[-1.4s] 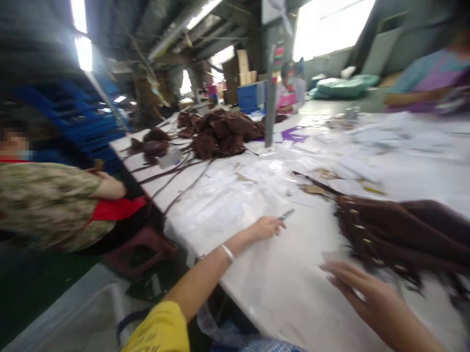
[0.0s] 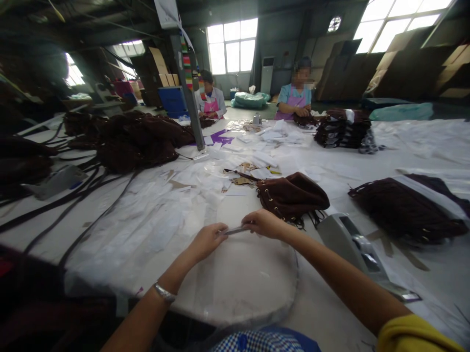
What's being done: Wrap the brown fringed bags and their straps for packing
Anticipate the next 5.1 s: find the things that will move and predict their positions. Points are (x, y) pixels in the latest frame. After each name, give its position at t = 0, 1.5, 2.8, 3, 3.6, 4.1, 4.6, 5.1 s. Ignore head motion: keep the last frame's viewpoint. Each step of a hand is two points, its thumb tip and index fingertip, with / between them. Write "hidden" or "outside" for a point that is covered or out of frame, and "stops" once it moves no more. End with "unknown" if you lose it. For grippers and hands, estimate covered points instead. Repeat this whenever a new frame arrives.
plastic-sleeved bag strap: (292, 284) (290, 295) (282, 310) (277, 316) (272, 319) (267, 321) (258, 322) (253, 326)
left hand: (228, 237)/(229, 233) (217, 253)/(216, 262) (221, 232)/(223, 238) (218, 233)/(219, 235) (215, 235)/(220, 233) (215, 241)/(214, 240) (218, 239)/(218, 242) (222, 240)/(223, 243)
right hand: (244, 227)/(240, 226) (247, 240)/(239, 232) (236, 239)/(231, 241) (236, 237)/(230, 237) (230, 241)/(229, 240) (222, 242)/(227, 243) (224, 244)/(226, 248) (231, 243)/(222, 243)

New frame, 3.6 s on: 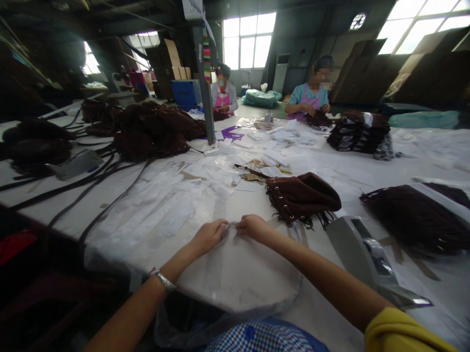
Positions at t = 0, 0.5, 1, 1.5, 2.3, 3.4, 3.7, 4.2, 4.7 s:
plastic-sleeved bag strap: (278, 309) (272, 310) (264, 311) (259, 313) (248, 314) (242, 323) (242, 319) (245, 321) (247, 318)
left hand: (226, 226)/(229, 224) (225, 232)/(223, 231) (227, 230)/(227, 233) (231, 231)/(232, 235) (239, 236)/(236, 232) (245, 236)/(247, 230) (245, 236)/(246, 231) (237, 239)/(237, 240) (241, 230)/(237, 232)
right hand: (239, 233)/(237, 232) (231, 234)/(235, 235) (233, 235)/(234, 239) (240, 235)/(232, 234) (240, 234)/(236, 229) (251, 246)/(244, 248) (250, 249)/(247, 250) (242, 247)/(240, 245) (247, 245)/(247, 244)

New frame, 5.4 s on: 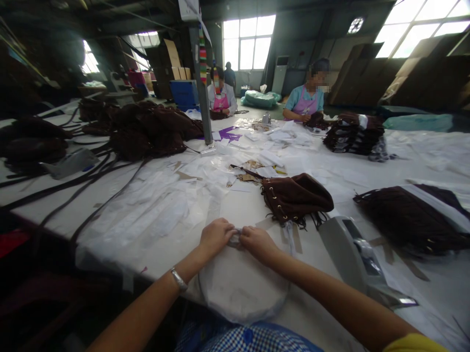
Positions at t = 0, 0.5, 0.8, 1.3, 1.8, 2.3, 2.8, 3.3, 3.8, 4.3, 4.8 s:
plastic-sleeved bag strap: (239, 318) (241, 317) (239, 309) (240, 293) (236, 285) (234, 269) (232, 254) (232, 246) (235, 238) (248, 242) (251, 241)
left hand: (236, 230)/(235, 229) (235, 232)/(240, 227) (231, 234)/(232, 228) (235, 227)/(235, 226) (232, 236)/(239, 227) (227, 237)/(233, 229) (227, 239)/(234, 232) (227, 237)/(229, 229) (237, 251)/(239, 243) (236, 247)/(245, 253) (253, 256)/(250, 250)
right hand: (239, 245)/(241, 241) (245, 243)/(239, 243) (233, 244)/(235, 238) (243, 242)/(244, 242) (242, 249)/(235, 247) (235, 256)/(229, 249) (235, 254)/(234, 252) (238, 250)/(240, 251) (243, 255)/(238, 251) (273, 264)/(267, 256) (269, 261)/(262, 248)

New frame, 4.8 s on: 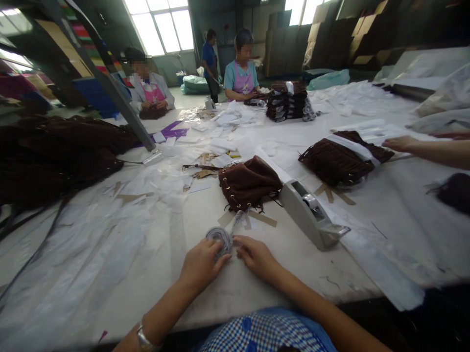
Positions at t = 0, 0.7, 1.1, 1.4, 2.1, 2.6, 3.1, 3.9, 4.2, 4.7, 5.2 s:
plastic-sleeved bag strap: (220, 241) (232, 244) (235, 240) (230, 235) (232, 237) (231, 241) (230, 244) (234, 237) (236, 239) (234, 231) (236, 232)
small cardboard strip: (264, 219) (264, 219) (264, 219) (256, 218) (238, 245) (237, 249) (239, 252) (234, 251) (233, 251) (231, 241) (234, 242)
left hand: (225, 255)/(222, 250) (231, 259)/(232, 251) (238, 260)/(231, 249) (228, 252)/(226, 244) (232, 248)/(229, 239) (231, 249)/(225, 240) (229, 250)/(228, 242) (230, 257)/(229, 248) (227, 255)/(227, 248) (230, 259)/(226, 236) (229, 247)/(229, 238)
right hand: (240, 251)/(231, 242) (242, 241)/(242, 235) (242, 242)/(241, 234) (263, 219)/(260, 217) (242, 250)/(239, 253) (236, 258)/(229, 255) (244, 246)/(236, 248) (234, 255)/(237, 250) (233, 253)/(238, 253) (230, 247)/(233, 247) (237, 247)/(234, 244)

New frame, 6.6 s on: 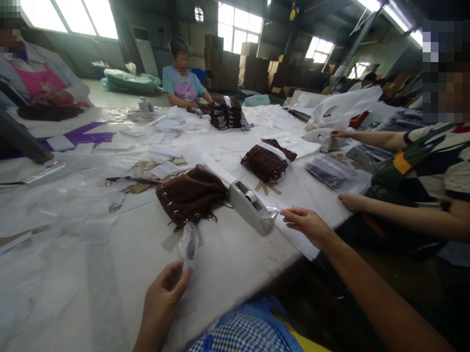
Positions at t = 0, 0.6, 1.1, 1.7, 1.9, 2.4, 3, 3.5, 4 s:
plastic-sleeved bag strap: (190, 246) (189, 245) (189, 248) (188, 247) (187, 249) (190, 250) (189, 256) (190, 250) (187, 282)
small cardboard strip: (188, 265) (187, 263) (189, 264) (188, 267) (186, 267) (190, 266) (187, 267) (190, 269) (198, 275)
piece of clear tape: (278, 213) (275, 224) (195, 271) (188, 267) (188, 267) (194, 260) (195, 257) (190, 269) hidden
left hand: (190, 269)/(186, 264) (189, 267)/(186, 262) (190, 268)/(189, 262) (188, 271)/(189, 263) (186, 271)/(189, 263) (188, 271)/(190, 263) (185, 268)/(188, 260) (192, 272)/(185, 266) (148, 228)/(157, 219)
right hand: (283, 212)/(280, 214) (276, 223)/(276, 224) (198, 270)/(200, 272) (187, 267)/(194, 270) (192, 265)/(192, 271) (201, 262)/(196, 255) (206, 253)/(202, 250) (191, 267)/(197, 250) (202, 206)/(193, 198)

